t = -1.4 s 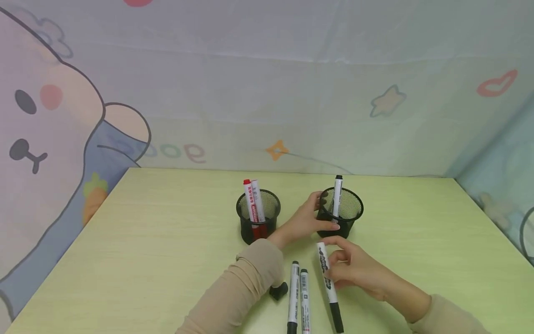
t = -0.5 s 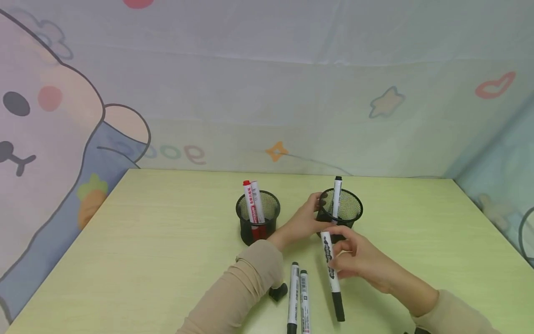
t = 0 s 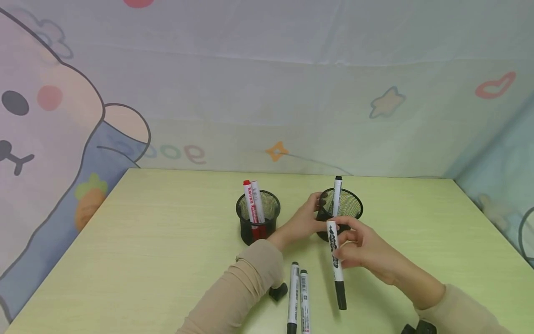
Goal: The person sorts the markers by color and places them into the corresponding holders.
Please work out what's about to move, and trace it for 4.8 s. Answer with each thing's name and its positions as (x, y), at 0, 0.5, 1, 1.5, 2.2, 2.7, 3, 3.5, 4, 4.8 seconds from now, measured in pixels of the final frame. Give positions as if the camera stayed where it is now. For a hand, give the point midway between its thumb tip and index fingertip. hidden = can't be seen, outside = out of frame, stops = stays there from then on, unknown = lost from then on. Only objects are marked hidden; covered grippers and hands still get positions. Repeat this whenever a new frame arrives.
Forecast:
white marker with black cap and bold black lettering: (336, 263) (339, 259) (340, 254) (341, 248) (344, 241) (346, 235) (347, 233) (349, 229) (350, 223) (352, 215)
right hand: (327, 232) (329, 227) (331, 222) (332, 217) (335, 211) (338, 207) (338, 205) (341, 201) (342, 196) (346, 189)

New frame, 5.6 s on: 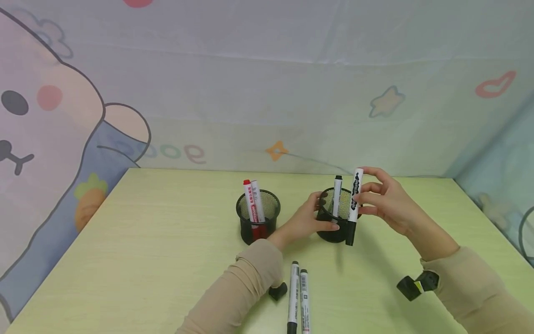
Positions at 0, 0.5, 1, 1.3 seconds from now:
white marker with black cap and bold black lettering: (354, 208) (356, 202) (357, 199) (359, 196)
right hand: (349, 182) (350, 177) (353, 173) (354, 172)

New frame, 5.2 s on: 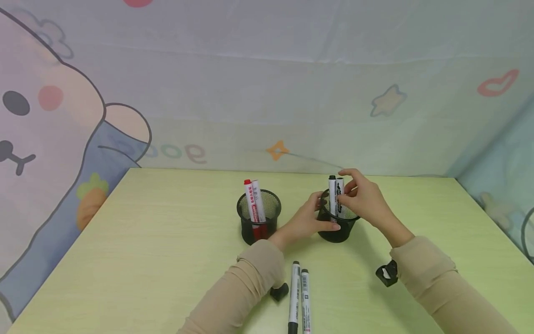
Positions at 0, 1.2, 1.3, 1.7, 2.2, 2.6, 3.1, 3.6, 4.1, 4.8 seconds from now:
right hand: (333, 184) (335, 190) (335, 191) (332, 197) (329, 208) (325, 216) (318, 235) (313, 250) (307, 259) (302, 270)

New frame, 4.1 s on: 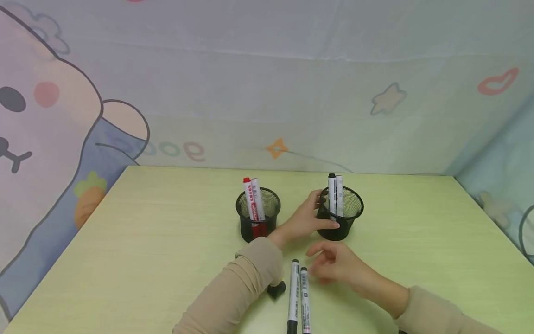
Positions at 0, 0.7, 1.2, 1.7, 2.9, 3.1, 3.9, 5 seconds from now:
white marker with black cap and black end: (305, 306) (305, 306) (306, 306) (313, 307) (318, 301) (318, 298) (324, 284) (329, 268)
right hand: (306, 257) (301, 268) (297, 271) (299, 273) (306, 262) (307, 258) (314, 245) (319, 229)

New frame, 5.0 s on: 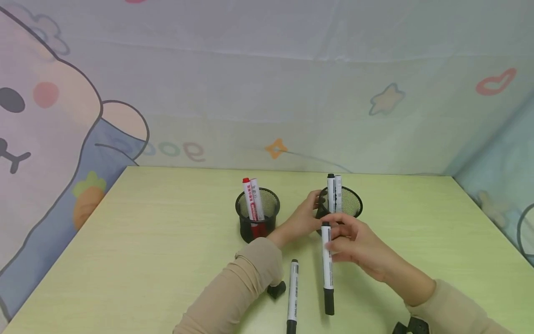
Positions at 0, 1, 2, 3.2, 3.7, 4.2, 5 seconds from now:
white marker with black cap and black end: (328, 267) (332, 254) (337, 244) (341, 231) (342, 227) (343, 221) (346, 214)
right hand: (319, 229) (324, 216) (329, 209) (335, 198) (338, 194) (338, 189) (342, 184)

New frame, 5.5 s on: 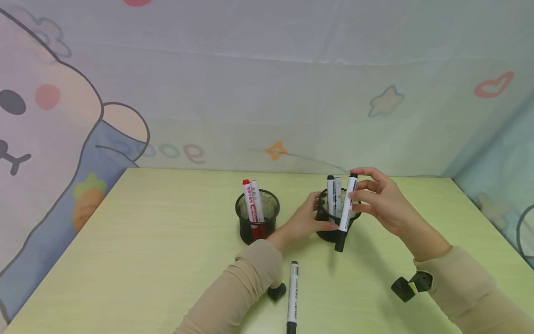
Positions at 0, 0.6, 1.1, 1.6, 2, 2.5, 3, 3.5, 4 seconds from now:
white marker with black cap and black end: (346, 212) (348, 208) (351, 204) (354, 201) (356, 197) (358, 193) (359, 189) (360, 186) (357, 185)
right hand: (343, 182) (345, 178) (348, 175) (352, 173) (353, 170) (355, 166) (358, 164) stops

